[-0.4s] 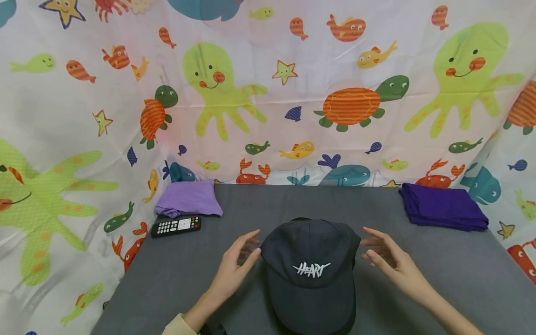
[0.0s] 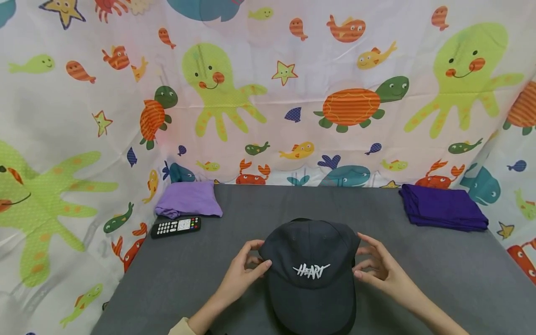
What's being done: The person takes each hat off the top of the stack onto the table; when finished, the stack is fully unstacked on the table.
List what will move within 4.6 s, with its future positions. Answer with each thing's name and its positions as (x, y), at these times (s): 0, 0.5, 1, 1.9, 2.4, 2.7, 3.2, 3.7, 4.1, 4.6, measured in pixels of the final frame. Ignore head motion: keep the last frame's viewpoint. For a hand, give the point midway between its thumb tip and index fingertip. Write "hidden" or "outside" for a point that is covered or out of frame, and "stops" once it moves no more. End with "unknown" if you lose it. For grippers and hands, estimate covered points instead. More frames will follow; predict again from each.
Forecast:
gray HEART cap: (311, 275) (309, 278) (306, 274) (275, 242) (260, 229) (252, 214) (239, 198) (232, 185) (235, 176) (238, 177)
left hand: (270, 251) (273, 258) (269, 254) (235, 220) (218, 208) (209, 200) (204, 190) (205, 180) (210, 174) (215, 173)
right hand: (359, 251) (350, 255) (349, 252) (322, 227) (307, 210) (296, 197) (278, 185) (266, 175) (266, 167) (266, 171)

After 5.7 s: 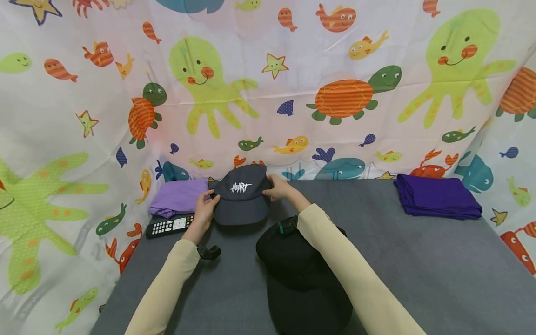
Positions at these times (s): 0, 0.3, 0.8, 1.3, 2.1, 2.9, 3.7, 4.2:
left hand: (220, 192) (220, 196) (221, 198) (222, 196) (231, 198) (240, 197) (254, 203) (272, 218)
right hand: (266, 185) (266, 187) (266, 189) (264, 186) (250, 182) (261, 186) (286, 196) (307, 206)

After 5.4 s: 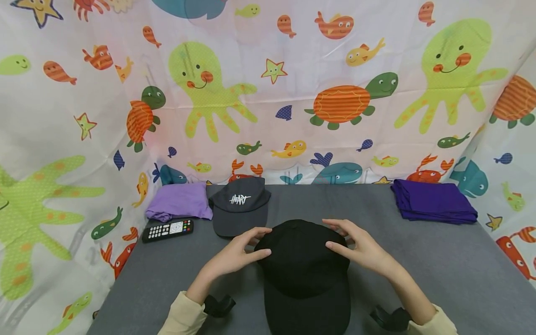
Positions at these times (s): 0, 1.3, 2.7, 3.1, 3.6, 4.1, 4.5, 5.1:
plain black cap: (305, 277) (305, 277) (302, 255) (303, 247) (302, 242) (298, 226) (294, 213) (291, 191)
left hand: (272, 239) (265, 245) (263, 228) (264, 230) (261, 222) (257, 207) (255, 196) (256, 178)
right hand: (327, 231) (342, 244) (341, 222) (339, 222) (338, 218) (333, 203) (328, 191) (323, 173)

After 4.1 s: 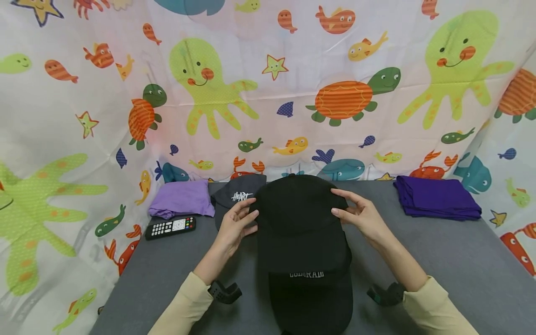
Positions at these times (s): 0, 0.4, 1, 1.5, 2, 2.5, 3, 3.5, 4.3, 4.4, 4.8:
plain black cap: (300, 223) (296, 210) (293, 189) (294, 178) (295, 174) (297, 182) (298, 187) (300, 196) (301, 201) stops
left hand: (259, 205) (257, 193) (257, 175) (262, 164) (267, 160) (270, 166) (272, 172) (275, 182) (277, 192) stops
right hand: (334, 200) (330, 188) (324, 170) (324, 162) (324, 158) (325, 165) (325, 173) (325, 185) (326, 194) stops

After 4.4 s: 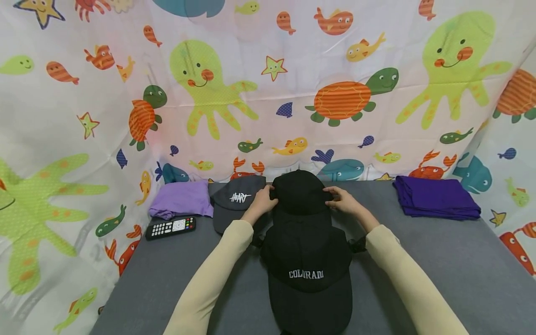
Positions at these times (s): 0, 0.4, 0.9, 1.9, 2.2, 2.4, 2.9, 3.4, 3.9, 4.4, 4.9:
left hand: (278, 192) (277, 194) (273, 201) (274, 214) (272, 218) (271, 224) (269, 236) (269, 243) (270, 248) (270, 248) (271, 242)
right hand: (326, 195) (329, 196) (331, 199) (330, 207) (330, 213) (331, 217) (339, 231) (339, 246) (338, 258) (340, 258) (343, 256)

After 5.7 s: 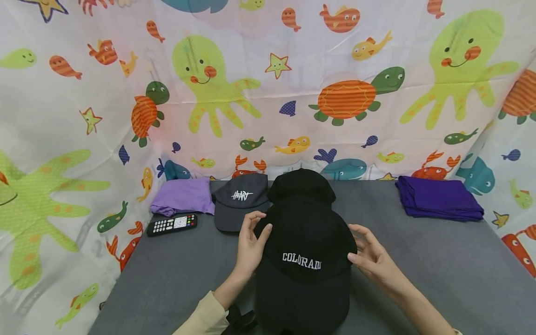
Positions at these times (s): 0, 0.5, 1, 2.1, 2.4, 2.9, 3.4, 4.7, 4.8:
black COLORADO cap: (303, 264) (317, 258) (331, 240) (358, 213) (362, 206) (368, 193) (366, 192) (366, 200) (366, 200)
left hand: (271, 220) (284, 212) (295, 207) (321, 187) (327, 183) (338, 183) (349, 196) (351, 198) (354, 196)
right hand: (350, 239) (353, 228) (362, 209) (388, 190) (391, 185) (392, 176) (388, 181) (391, 178) (392, 176)

